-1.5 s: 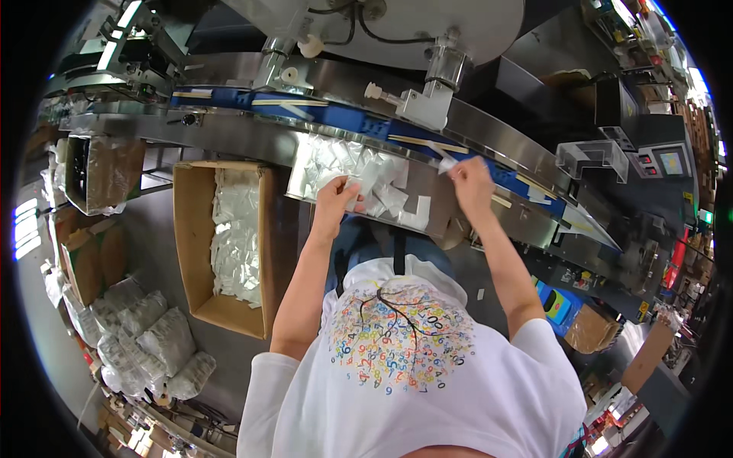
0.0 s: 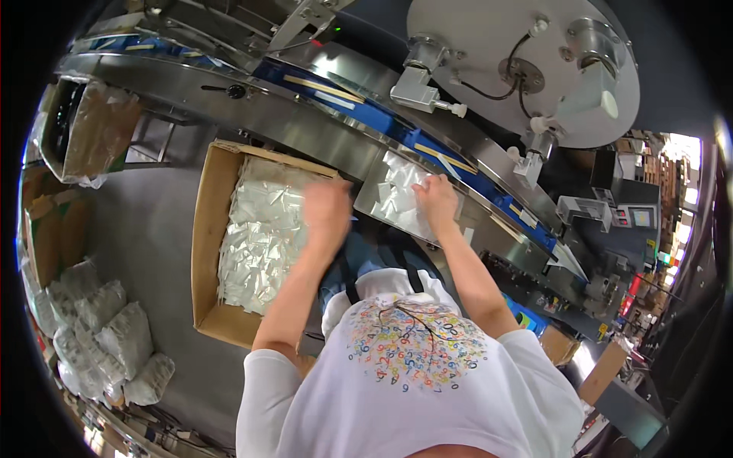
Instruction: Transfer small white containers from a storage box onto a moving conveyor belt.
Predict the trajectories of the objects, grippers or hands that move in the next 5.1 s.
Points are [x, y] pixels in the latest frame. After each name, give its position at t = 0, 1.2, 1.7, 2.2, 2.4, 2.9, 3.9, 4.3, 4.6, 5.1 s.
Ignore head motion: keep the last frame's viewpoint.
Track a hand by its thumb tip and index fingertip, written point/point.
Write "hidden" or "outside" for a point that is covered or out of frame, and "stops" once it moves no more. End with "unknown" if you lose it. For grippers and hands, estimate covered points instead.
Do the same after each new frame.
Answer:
small bunch of white packets: hidden [383, 168] [435, 189] [446, 196] [425, 187] hidden hidden hidden hidden hidden
bunch of white packets: hidden hidden hidden hidden hidden hidden hidden [255, 198] [345, 203] [489, 220]
left hand: [349, 201]/[341, 184] [392, 177]/[383, 162] [446, 197]/[439, 182] [457, 204]/[447, 189] [441, 189]/[434, 184] [410, 171]/[411, 168] [292, 193]/[291, 176] [257, 199]/[255, 202] [336, 207]/[332, 205] [497, 223]/[489, 221]
right hand: [421, 186]/[429, 186] [472, 226]/[479, 229] [476, 201]/[478, 197] [476, 208]/[482, 196] [470, 189]/[476, 183] [450, 162]/[456, 158] [409, 183]/[416, 178] [415, 194]/[419, 188] [517, 211]/[519, 208] [521, 221]/[523, 217]

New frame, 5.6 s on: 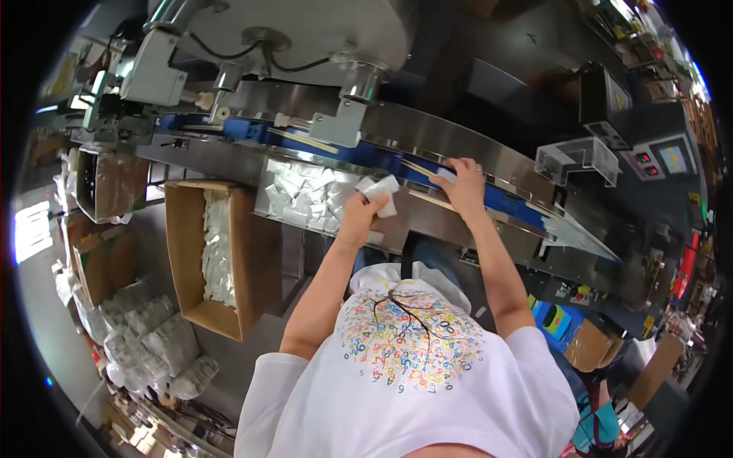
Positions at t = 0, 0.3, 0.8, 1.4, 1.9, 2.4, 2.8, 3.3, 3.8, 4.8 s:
bunch of white packets: [380, 191] [346, 195] [296, 187] hidden hidden hidden hidden hidden hidden hidden
small white packet: hidden hidden hidden hidden hidden [306, 177] [299, 134] hidden hidden hidden
bunch of white packets: hidden hidden hidden hidden hidden [218, 235] [195, 242] [230, 190] [252, 182] [271, 190]
left hand: [385, 193]/[385, 190] [356, 199]/[354, 197] [301, 179]/[305, 187] [257, 192]/[244, 181] [250, 217]/[227, 214] [221, 227]/[222, 234] [196, 231]/[201, 233] [239, 184]/[243, 184] [263, 175]/[270, 176] [277, 186]/[286, 182]
right hand: [439, 176]/[447, 165] [401, 163]/[406, 161] [352, 155]/[357, 148] [277, 153]/[282, 145] [284, 165]/[289, 160] [311, 184]/[316, 176] [297, 143]/[301, 129] [299, 174]/[304, 167] [308, 164]/[317, 159] [264, 133]/[273, 127]

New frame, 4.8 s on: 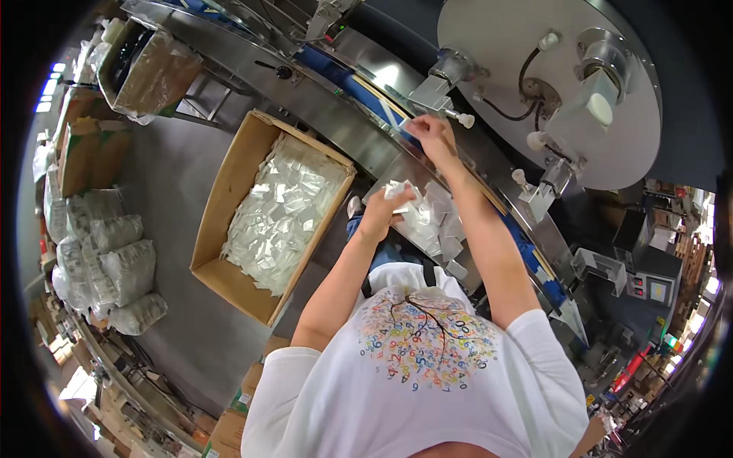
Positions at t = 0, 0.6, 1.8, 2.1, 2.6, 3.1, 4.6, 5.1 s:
bunch of white packets: [396, 192] [376, 174] hidden hidden hidden hidden hidden hidden
small white packet: hidden hidden hidden hidden [451, 144] [485, 186] hidden hidden
bunch of white packets: hidden hidden hidden hidden [284, 205] [369, 192] [390, 193] [389, 188]
left hand: [412, 195]/[412, 192] [373, 163]/[377, 164] [311, 214]/[283, 195] [325, 215]/[311, 205] [295, 211]/[285, 207] [371, 183]/[373, 175] [393, 186]/[398, 180] [389, 185]/[391, 181]
right hand: [411, 131]/[417, 130] [400, 135]/[411, 138] [340, 164]/[336, 156] [332, 181]/[332, 178] [447, 156]/[447, 159] [484, 195]/[487, 203] [424, 179]/[436, 174] [410, 182]/[413, 184]

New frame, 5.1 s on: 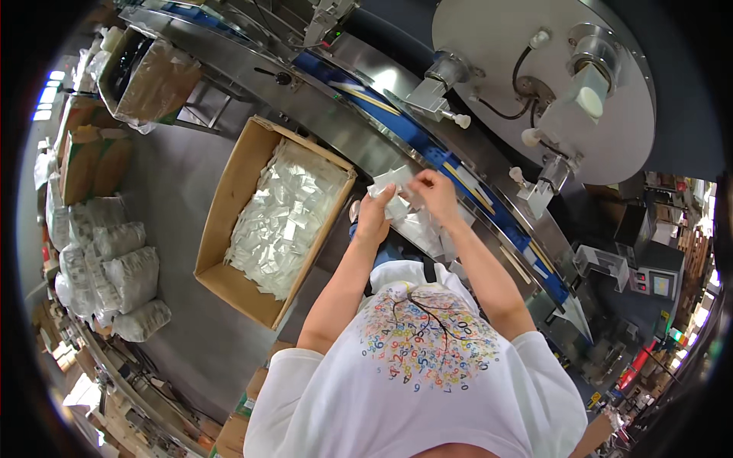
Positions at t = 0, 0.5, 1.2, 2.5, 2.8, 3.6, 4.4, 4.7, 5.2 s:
bunch of white packets: hidden hidden hidden hidden hidden hidden [313, 206] [293, 204] [372, 190]
left hand: [392, 186]/[394, 182] [393, 184]/[401, 178] [409, 191]/[414, 188] [404, 201]/[409, 187] [406, 204]/[410, 189] [325, 203]/[306, 203] [319, 210]/[315, 212] [289, 204]/[291, 208] [380, 188]/[383, 177]
right hand: [412, 183]/[416, 184] [396, 197]/[410, 189] [414, 189]/[416, 179] [432, 151]/[432, 160] [414, 179]/[415, 182] [421, 137]/[425, 129] [426, 178]/[434, 173] [385, 127]/[400, 107] [383, 180]/[388, 176]

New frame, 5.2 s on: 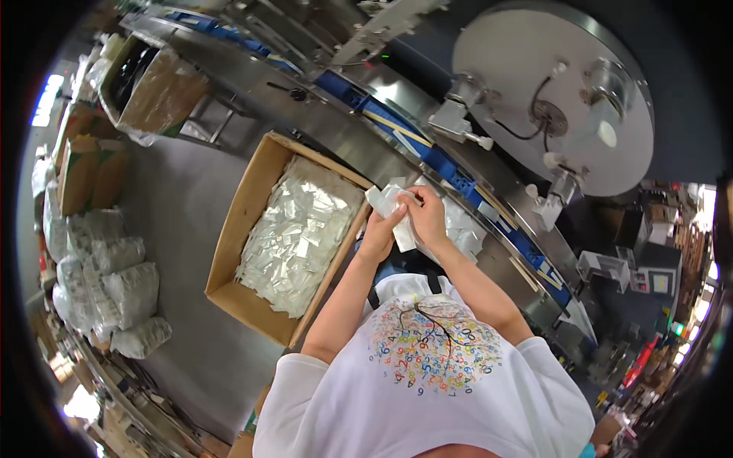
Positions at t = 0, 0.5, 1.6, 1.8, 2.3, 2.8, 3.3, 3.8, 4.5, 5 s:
bunch of white packets: [392, 208] [419, 210] [456, 226] [459, 225] [463, 226] [461, 235] [432, 213] [447, 218] [424, 210] [428, 207]
small white packet: hidden hidden [468, 220] [496, 227] hidden hidden hidden hidden hidden hidden
left hand: [401, 206]/[401, 195] [434, 218]/[428, 208] [463, 236]/[463, 233] [469, 238]/[468, 232] [472, 237]/[472, 235] [472, 241]/[472, 242] [446, 215]/[446, 211] [460, 226]/[454, 218] [439, 211]/[433, 203] [435, 205]/[437, 198]
right hand: [403, 198]/[406, 194] [492, 206]/[489, 207] [475, 226]/[474, 222] [506, 233]/[507, 230] [506, 230]/[509, 232] [489, 202]/[495, 200] [485, 207]/[485, 210] [469, 225]/[472, 227] [463, 203]/[472, 203] [463, 227]/[466, 226]

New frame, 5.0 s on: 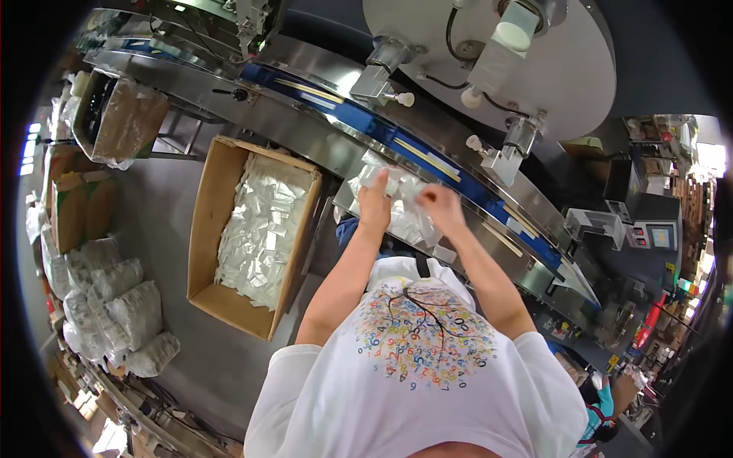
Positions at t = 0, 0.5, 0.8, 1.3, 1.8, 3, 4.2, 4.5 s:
bunch of white packets: [383, 180] [397, 182] [397, 183] [366, 180] [328, 172] hidden hidden hidden
bunch of white packets: hidden hidden hidden hidden hidden hidden [261, 209] [249, 234]
left hand: [390, 177]/[391, 170] [406, 185]/[410, 182] [396, 184]/[396, 178] [373, 178]/[376, 175] [329, 173]/[339, 164] [294, 195]/[273, 201] [265, 207]/[265, 212] [248, 230]/[247, 227]
right hand: [424, 196]/[429, 194] [443, 172]/[447, 171] [419, 181]/[425, 178] [394, 163]/[401, 160] [365, 139]/[377, 134] [397, 191]/[404, 182] [394, 135]/[406, 128] [366, 191]/[376, 187]

